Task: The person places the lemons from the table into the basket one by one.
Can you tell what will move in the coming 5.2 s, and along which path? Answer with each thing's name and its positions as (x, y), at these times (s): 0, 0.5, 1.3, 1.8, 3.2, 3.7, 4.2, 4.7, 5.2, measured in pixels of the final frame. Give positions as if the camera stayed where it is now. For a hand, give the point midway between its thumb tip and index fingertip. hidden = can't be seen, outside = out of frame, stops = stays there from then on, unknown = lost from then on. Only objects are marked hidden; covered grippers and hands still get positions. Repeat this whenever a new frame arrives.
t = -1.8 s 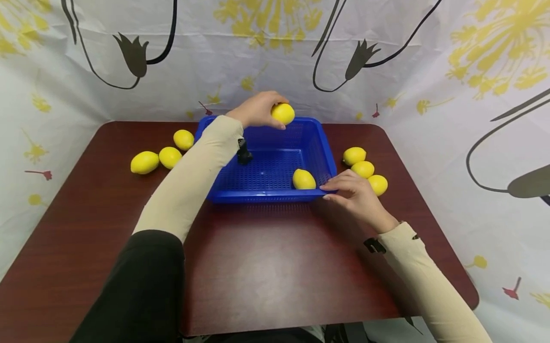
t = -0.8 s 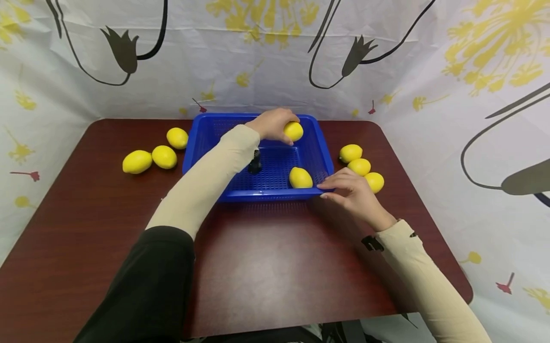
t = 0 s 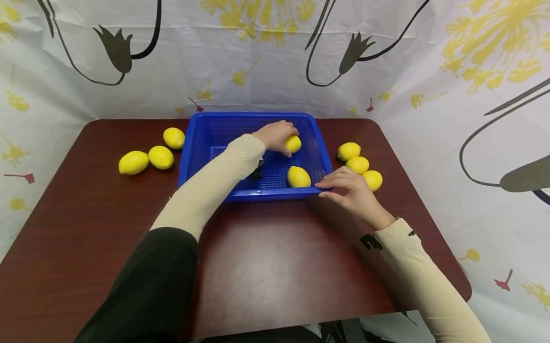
yellow lemon: (292, 144) (292, 147) (291, 149) (291, 155) stops
left hand: (300, 147) (299, 149) (299, 148) (295, 143) (211, 125) (178, 124) (153, 132) (142, 141) (141, 150)

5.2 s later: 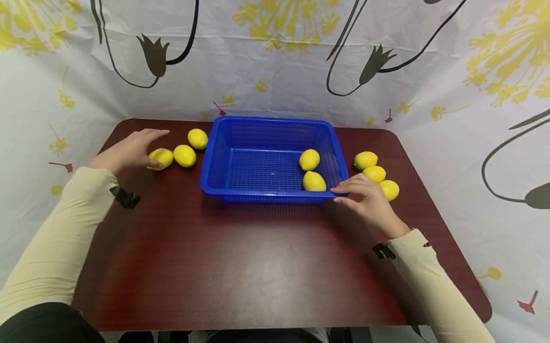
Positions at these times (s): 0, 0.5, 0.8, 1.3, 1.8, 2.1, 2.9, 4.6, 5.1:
yellow lemon: (160, 159) (160, 159) (160, 159) (160, 159) (160, 161) (161, 163) (160, 162) (159, 142) (171, 135)
left hand: (170, 149) (171, 156) (171, 159) (168, 161) (167, 161) (166, 162) (165, 162) (167, 145) (178, 137)

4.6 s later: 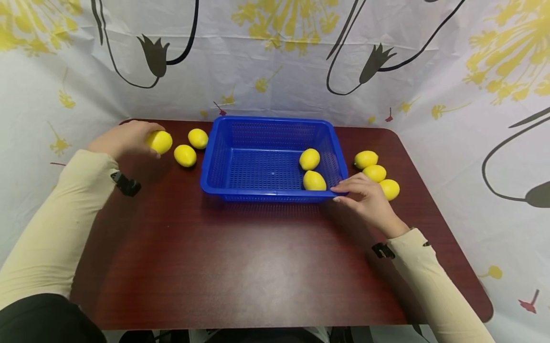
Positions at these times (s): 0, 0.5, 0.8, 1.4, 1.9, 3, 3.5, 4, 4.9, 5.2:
yellow lemon: (160, 142) (171, 135) (181, 129) (201, 122) (222, 117) (269, 112) (286, 112) (297, 114) (304, 133) (303, 138)
left hand: (167, 145) (178, 137) (189, 133) (209, 126) (231, 120) (278, 114) (296, 114) (306, 117) (311, 135) (311, 139)

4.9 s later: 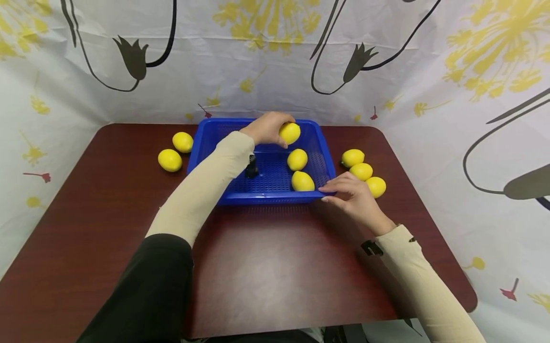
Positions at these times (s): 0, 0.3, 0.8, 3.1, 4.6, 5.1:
yellow lemon: (290, 133) (289, 138) (289, 141) (285, 151) (281, 152) (281, 152)
left hand: (297, 135) (297, 139) (296, 143) (292, 152) (249, 135) (224, 131)

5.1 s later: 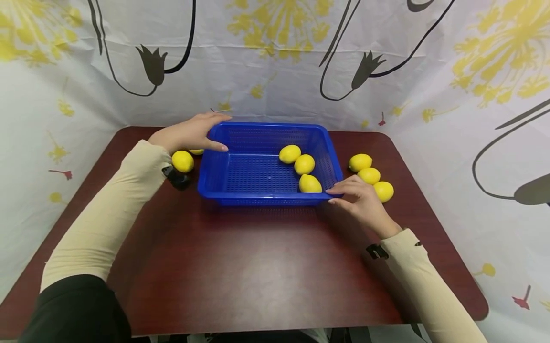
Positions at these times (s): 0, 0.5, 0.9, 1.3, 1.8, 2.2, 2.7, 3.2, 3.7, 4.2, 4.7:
left hand: (236, 133) (213, 132) (202, 138) (194, 148) (193, 160) (194, 163) stops

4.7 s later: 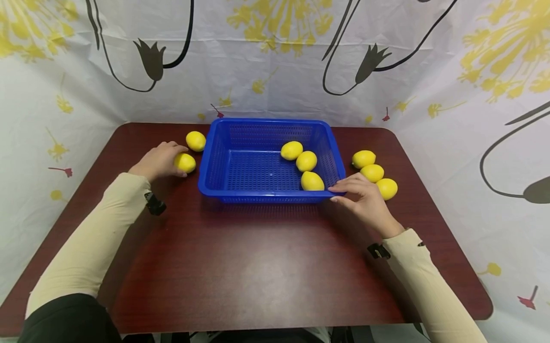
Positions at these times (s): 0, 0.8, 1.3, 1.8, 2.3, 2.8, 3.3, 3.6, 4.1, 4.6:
yellow lemon: (185, 163) (186, 165) (186, 165) (187, 165) (185, 157) (185, 147) (190, 139) (194, 136) (204, 134) (220, 130)
left hand: (191, 162) (193, 165) (193, 165) (193, 165) (191, 158) (192, 148) (198, 143) (200, 141) (212, 137) (227, 131)

